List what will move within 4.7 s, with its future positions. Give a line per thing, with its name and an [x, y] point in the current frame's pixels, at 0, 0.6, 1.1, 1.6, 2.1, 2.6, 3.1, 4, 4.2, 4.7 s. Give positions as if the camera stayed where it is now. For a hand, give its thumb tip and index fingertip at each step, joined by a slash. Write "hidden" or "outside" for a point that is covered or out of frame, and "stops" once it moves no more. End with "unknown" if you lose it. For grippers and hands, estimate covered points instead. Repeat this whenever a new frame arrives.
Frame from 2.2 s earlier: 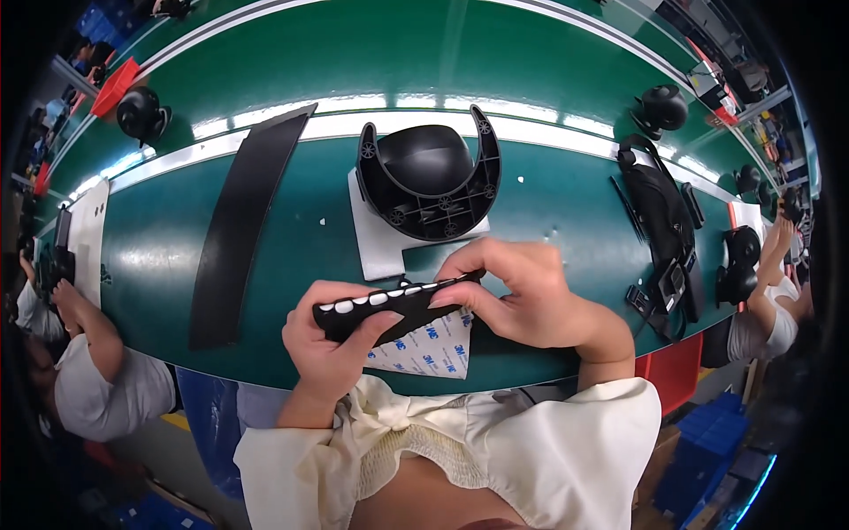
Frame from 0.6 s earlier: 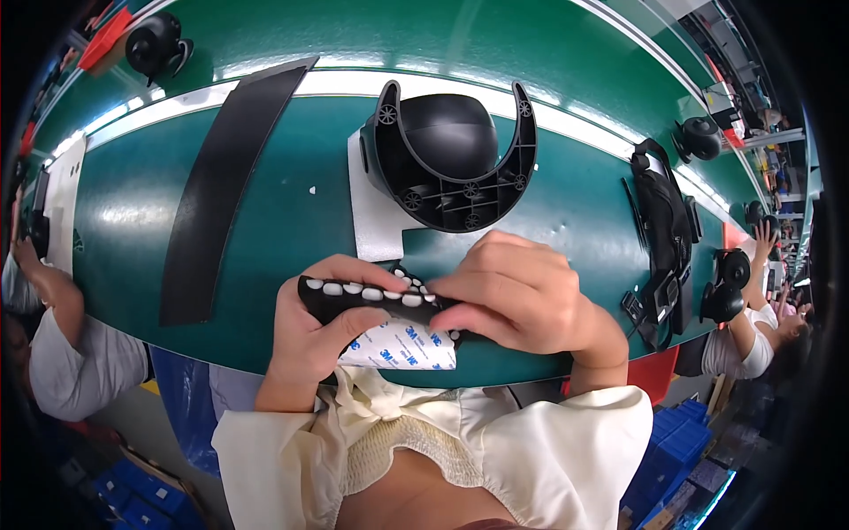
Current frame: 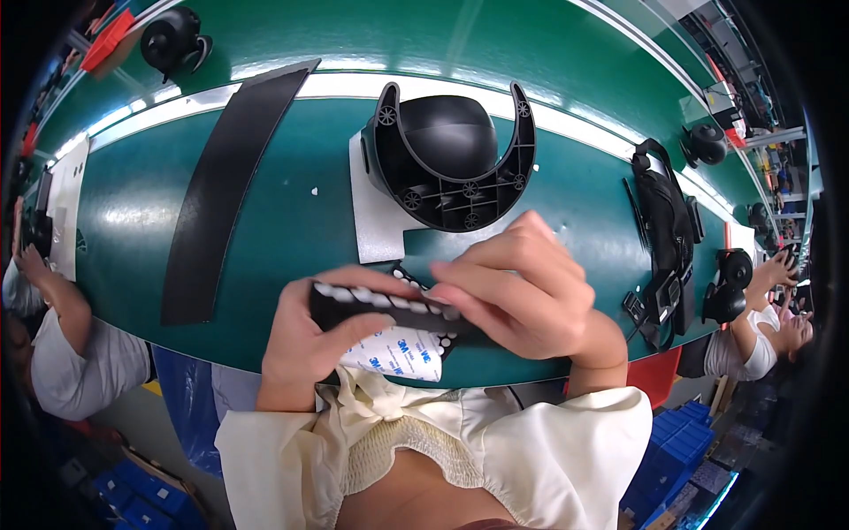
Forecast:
sheet of black adhesive pads with 3M backing: [391, 315] [407, 334] [402, 314] [402, 308] [404, 307] [402, 307] [407, 303] [371, 286] [371, 303] [376, 315]
small round black rubber pad: hidden hidden [387, 112] [390, 110] [390, 114] [383, 121] [381, 117] [371, 123] stops
left hand: [397, 331]/[410, 299] [413, 348]/[432, 311] [406, 337]/[424, 294] [406, 337]/[421, 295] [407, 337]/[422, 295] [406, 326]/[426, 285] [406, 321]/[422, 281] [370, 288]/[354, 246] [367, 289]/[356, 274] [383, 298]/[367, 291]
right hand: [444, 291]/[449, 272] [442, 307]/[443, 290] [402, 117]/[400, 117] [410, 114]/[405, 110] [409, 118]/[404, 114] [404, 132]/[403, 120] [433, 122]/[414, 119] [386, 299]/[376, 251] [395, 311]/[385, 274] [398, 309]/[380, 286]

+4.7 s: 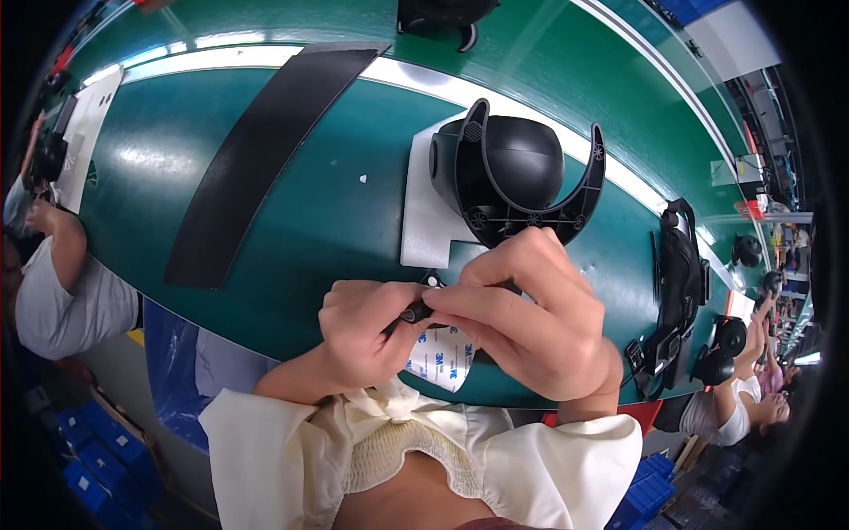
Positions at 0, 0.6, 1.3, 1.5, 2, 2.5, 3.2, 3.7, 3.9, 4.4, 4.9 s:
sheet of black adhesive pads with 3M backing: [427, 325] [466, 319] [470, 336] [470, 342] [473, 344] [477, 346] [476, 345] [476, 345] [478, 340] [474, 312] [473, 320]
small round black rubber pad: hidden hidden [485, 194] [461, 208] [464, 199] [467, 192] stops
small round black rubber pad: hidden hidden hidden hidden hidden [534, 228] [532, 225] [531, 215] [531, 211] [531, 201] [531, 201]
left hand: [431, 306]/[418, 298] [464, 307]/[445, 294] [465, 337]/[455, 311] [466, 349]/[457, 325] [464, 348]/[459, 320] [457, 350]/[460, 319] unknown
right hand: [453, 324]/[449, 299] [518, 278]/[540, 256] [494, 229]/[508, 194] [495, 258]/[492, 221] [513, 265]/[516, 207] [552, 233]/[557, 233] [550, 234]/[555, 226] [519, 267]/[532, 214] [524, 258]/[531, 212] [580, 199]/[570, 241] [498, 326]/[513, 295]

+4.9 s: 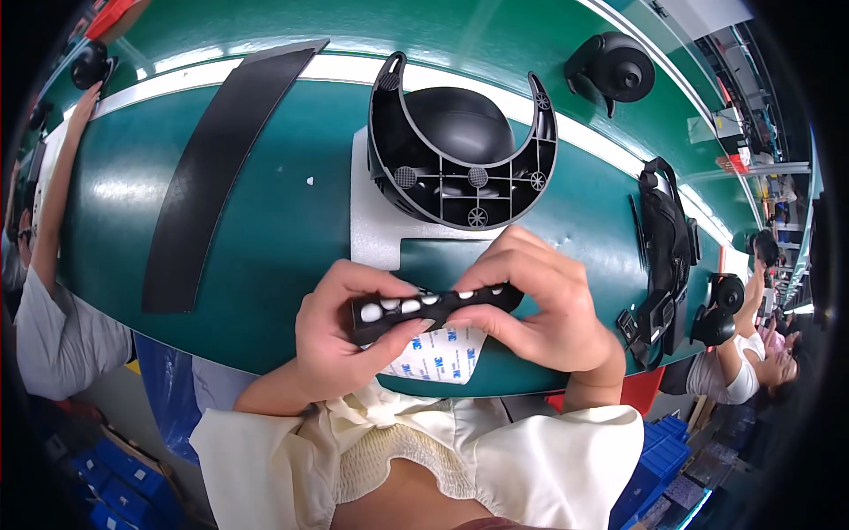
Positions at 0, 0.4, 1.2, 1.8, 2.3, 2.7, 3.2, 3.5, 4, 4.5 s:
sheet of black adhesive pads with 3M backing: [427, 315] [420, 337] [432, 326] [450, 311] [448, 304] stops
small round black rubber pad: hidden hidden hidden [485, 222] [476, 211] [470, 213] [469, 218] [468, 220] [467, 225] [454, 222]
small round black rubber pad: hidden hidden hidden [499, 164] [494, 180] [516, 219] [487, 237] [476, 275] [513, 275] [506, 260]
left hand: [417, 327]/[399, 289] [411, 328]/[407, 312] [427, 327]/[409, 300] [435, 300]/[434, 296] [433, 297]/[430, 292] [436, 293]/[426, 293] [434, 294]/[426, 289] [432, 292]/[417, 293] [431, 294]/[420, 293] [430, 301]/[425, 294]
right hand: [456, 320]/[467, 284] [471, 326]/[474, 299] [485, 341]/[483, 317] [502, 224]/[514, 157] [494, 215]/[511, 171] [490, 221]/[525, 197] [479, 242]/[486, 232] [478, 253]/[492, 270] [495, 258]/[518, 264] [509, 251]/[522, 242]

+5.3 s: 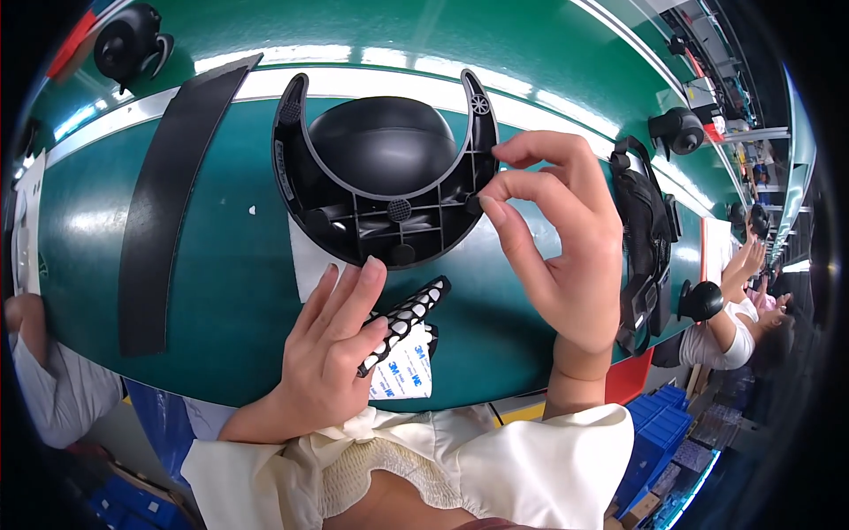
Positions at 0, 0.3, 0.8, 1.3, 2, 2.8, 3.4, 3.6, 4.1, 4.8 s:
black round plastic device with crescent base: [385, 170] [385, 170] [385, 170] [376, 168] [398, 181] [436, 201] [436, 201] [436, 201] [402, 194] [412, 195]
sheet of black adhesive pads with 3M backing: [403, 338] [399, 334] [395, 332] [389, 329] [395, 352] [363, 351] [363, 368] [367, 356] [385, 348] [371, 337]
small round black rubber pad: hidden hidden hidden hidden hidden hidden hidden [550, 174] [492, 141] hidden
left hand: [388, 337]/[375, 328] [374, 334]/[368, 325] [368, 330]/[369, 319] [355, 332]/[361, 315] [365, 350]/[348, 332] [355, 350]/[286, 285] [361, 359]/[324, 328] [359, 355]/[329, 342] [371, 338]/[359, 330] [356, 328]/[350, 323]
right hand: [496, 210]/[500, 200] [487, 223]/[498, 197] [478, 216]/[490, 183] [449, 221]/[455, 193] [460, 179]/[434, 187] [438, 358]/[449, 316] [456, 376]/[472, 366] [559, 193]/[550, 183] [508, 153]/[501, 145] [500, 140]/[451, 133]

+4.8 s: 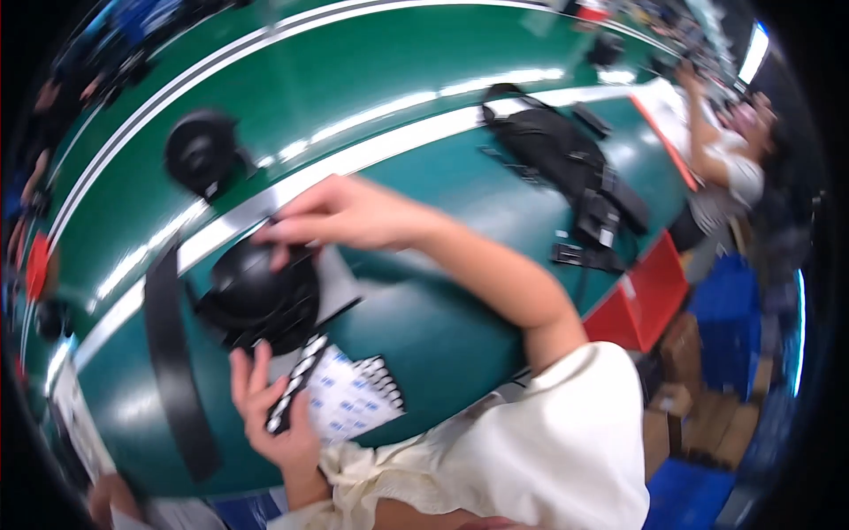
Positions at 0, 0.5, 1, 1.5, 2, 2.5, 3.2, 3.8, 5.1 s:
black round plastic device with crescent base: [260, 291] [250, 296] [270, 286] [297, 267] [212, 170] [199, 169] [278, 99] [305, 86] [305, 86]
sheet of black adhesive pads with 3M backing: [312, 390] [308, 392] [321, 390] [320, 387] [313, 428] [300, 423] [309, 424] [287, 404] [269, 422]
left hand: [301, 387]/[288, 385] [293, 392]/[277, 386] [312, 385]/[293, 384] [319, 381]/[300, 378] [317, 423]/[287, 431] [293, 425]/[267, 428] [317, 416]/[285, 420] [272, 404]/[258, 399] [258, 429]/[243, 423]
right hand: [286, 222]/[272, 233] [271, 232]/[267, 260] [286, 263]/[280, 279] [295, 238]/[301, 273] [204, 248]/[211, 243] [210, 230]/[218, 200] [262, 175]/[266, 167] [212, 182]/[227, 176] [200, 207]/[206, 209]

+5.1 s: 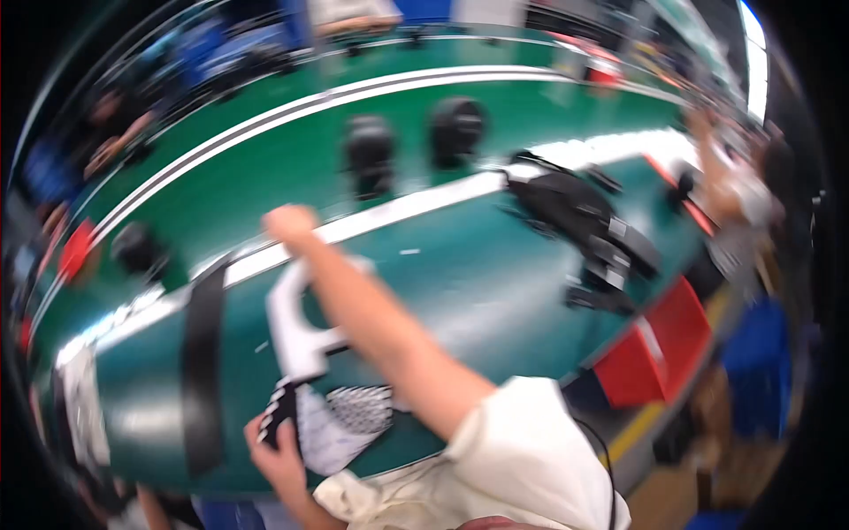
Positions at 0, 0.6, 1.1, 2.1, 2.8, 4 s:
black round plastic device with crescent base: [138, 249] [138, 249] [138, 249] [189, 215] [221, 206] [274, 318]
sheet of black adhesive pads with 3M backing: [299, 420] [306, 417] [310, 416] [321, 412] [340, 405] [331, 361]
left hand: [286, 422]/[272, 414] [292, 413]/[273, 409] [298, 417]/[281, 410] [312, 417]/[296, 405] [329, 414]/[313, 399] [315, 341]/[310, 339]
right hand: [280, 228]/[284, 231] [309, 203]/[312, 200] [307, 200]/[313, 195] [213, 237]/[187, 202] [248, 185]/[227, 158] [383, 285]/[384, 217]

